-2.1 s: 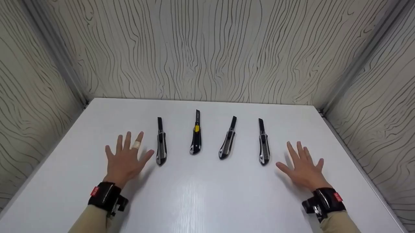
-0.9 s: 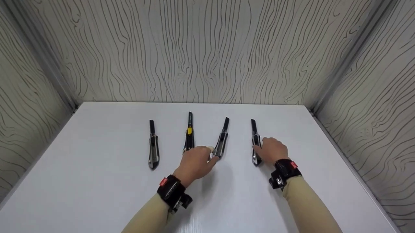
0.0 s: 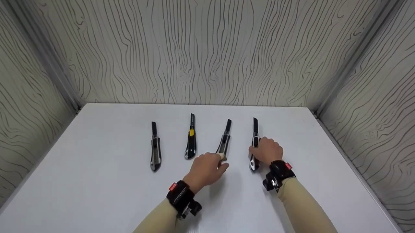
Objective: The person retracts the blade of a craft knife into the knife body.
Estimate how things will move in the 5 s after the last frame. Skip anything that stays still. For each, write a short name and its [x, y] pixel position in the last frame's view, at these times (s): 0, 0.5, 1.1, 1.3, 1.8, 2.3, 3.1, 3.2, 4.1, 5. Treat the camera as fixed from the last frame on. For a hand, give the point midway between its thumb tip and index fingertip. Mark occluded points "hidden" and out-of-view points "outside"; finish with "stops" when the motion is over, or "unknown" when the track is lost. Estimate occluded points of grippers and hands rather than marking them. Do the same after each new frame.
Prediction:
silver and black craft knife: [255, 148] [247, 155] [245, 158] [245, 159] [246, 162] stops
left hand: [232, 169] [245, 180] [247, 184] stops
right hand: [261, 155] [253, 162] [249, 162] [250, 159] [248, 157] [249, 157] [248, 159] [248, 159] [248, 161] [247, 163]

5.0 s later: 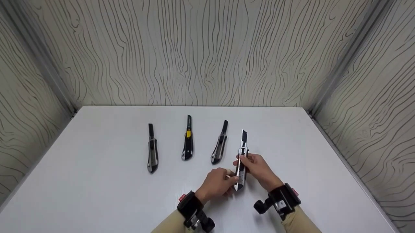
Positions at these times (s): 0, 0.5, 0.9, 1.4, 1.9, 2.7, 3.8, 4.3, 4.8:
left hand: [244, 185] [243, 185] [243, 186] [243, 186] [244, 185] [243, 184] [243, 181] [241, 157] [241, 159]
right hand: [243, 163] [243, 163] [243, 163] [244, 165] [244, 165] [243, 167] [243, 167] [240, 170] [239, 175]

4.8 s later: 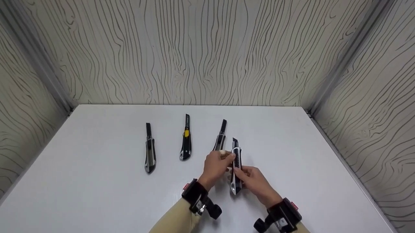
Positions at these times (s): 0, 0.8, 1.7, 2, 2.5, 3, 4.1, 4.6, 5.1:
silver and black craft knife: [236, 168] [234, 169] [237, 167] [246, 162] [255, 160] [258, 160] [257, 155] stops
left hand: [240, 160] [238, 160] [238, 162] [239, 170] [246, 180] [245, 182] [217, 166] [221, 165] [221, 167]
right hand: [238, 176] [236, 177] [240, 176] [249, 172] [258, 168] [264, 168] [228, 151] [226, 150] [226, 147]

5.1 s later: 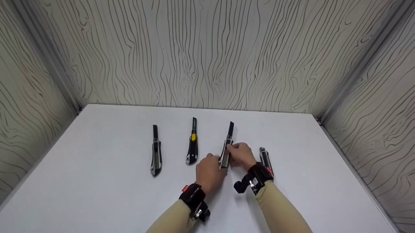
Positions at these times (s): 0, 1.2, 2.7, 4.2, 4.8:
silver and black craft knife: [227, 150] [230, 160] [229, 165] stops
left hand: [228, 173] [234, 179] stops

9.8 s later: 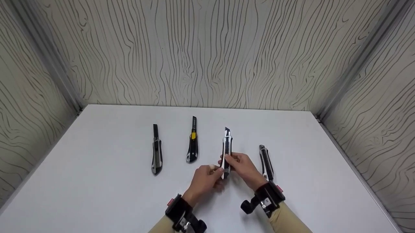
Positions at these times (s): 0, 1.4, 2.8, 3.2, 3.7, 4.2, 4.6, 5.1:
silver and black craft knife: [226, 155] [225, 155] [236, 158] [242, 161] [248, 163] stops
left hand: [229, 177] [228, 177] [238, 177] [243, 181] [241, 182] [232, 178] [222, 170] [203, 156]
right hand: [228, 162] [227, 165] [239, 167] [247, 169] [252, 169] [255, 168] [248, 159] [222, 162]

